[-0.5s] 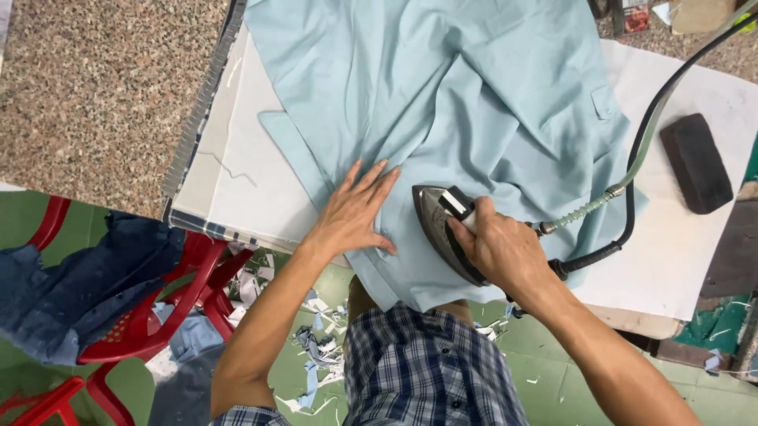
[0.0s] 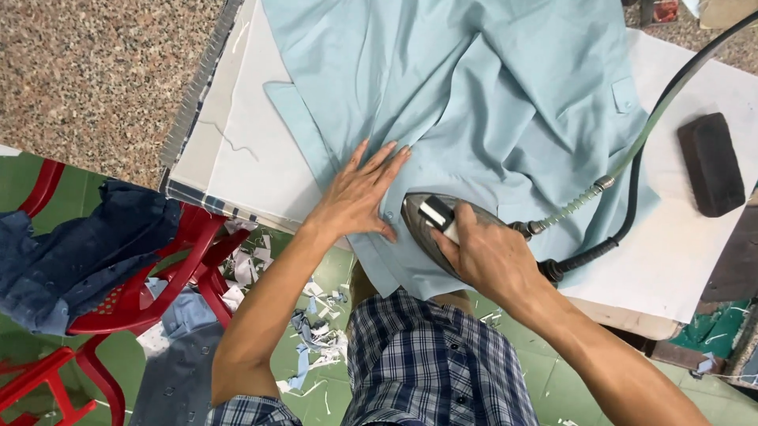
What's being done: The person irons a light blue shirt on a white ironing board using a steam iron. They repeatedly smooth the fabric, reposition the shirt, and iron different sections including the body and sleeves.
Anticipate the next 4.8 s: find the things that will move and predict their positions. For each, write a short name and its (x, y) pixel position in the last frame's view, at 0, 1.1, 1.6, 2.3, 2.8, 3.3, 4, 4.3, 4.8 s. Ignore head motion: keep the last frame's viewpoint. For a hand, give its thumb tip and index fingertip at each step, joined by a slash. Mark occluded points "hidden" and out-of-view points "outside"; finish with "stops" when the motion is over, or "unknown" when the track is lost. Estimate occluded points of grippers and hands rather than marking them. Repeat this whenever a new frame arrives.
steam iron: (448, 237) (680, 283) (621, 253) (511, 225) (563, 245) (479, 218) (471, 217) (588, 274) (682, 271)
left hand: (395, 250)/(409, 151) (485, 244)/(462, 190) (509, 220)/(508, 186) (442, 232)/(432, 166) (472, 205)/(473, 145) (373, 183)/(355, 129) (351, 190)/(312, 140) (353, 247)/(310, 212) (374, 256)/(352, 256)
right hand: (437, 233)/(463, 224) (699, 275)/(714, 264) (652, 251)/(663, 236) (520, 227)/(541, 215) (576, 238)/(600, 234) (483, 214)/(505, 209) (473, 209)/(497, 208) (602, 265)/(620, 261) (714, 247)/(732, 258)

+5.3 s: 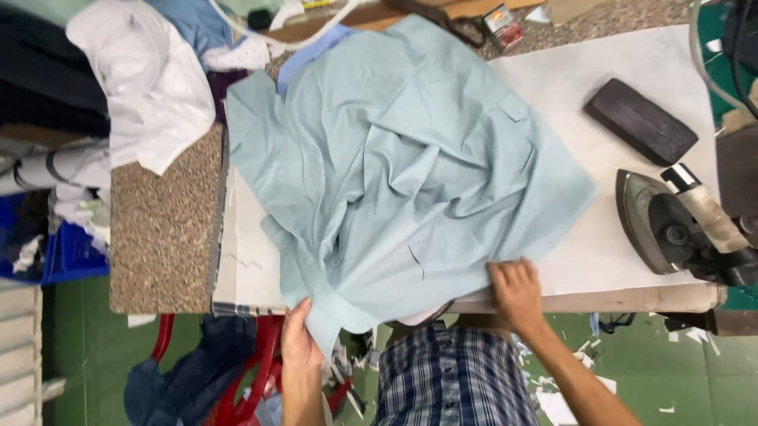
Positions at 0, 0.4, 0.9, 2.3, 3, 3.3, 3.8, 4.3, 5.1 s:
steam iron: (675, 225) (675, 225) (675, 225) (675, 225) (675, 225) (669, 220) (588, 232) (385, 252) (403, 244)
light blue shirt: (397, 178) (362, 114) (379, 131) (395, 164) (389, 159) stops
oval white pressing pad with dark rim: hidden (396, 276) (404, 286) (433, 284) stops
left hand: (311, 298)/(307, 277) (214, 182)/(202, 183) (344, 238)/(339, 236) (280, 284)/(269, 273) (430, 249)/(398, 218) (541, 271)/(517, 228) (397, 288)/(366, 269) (403, 280)/(356, 274) (424, 283)/(347, 288)
right hand: (503, 277)/(492, 256) (563, 103)/(552, 77) (431, 259)/(450, 261) (556, 215)/(538, 201) (685, 268)/(738, 215) (728, 256)/(725, 215) (588, 230)/(598, 200) (359, 270)/(371, 250) (386, 263)/(396, 242)

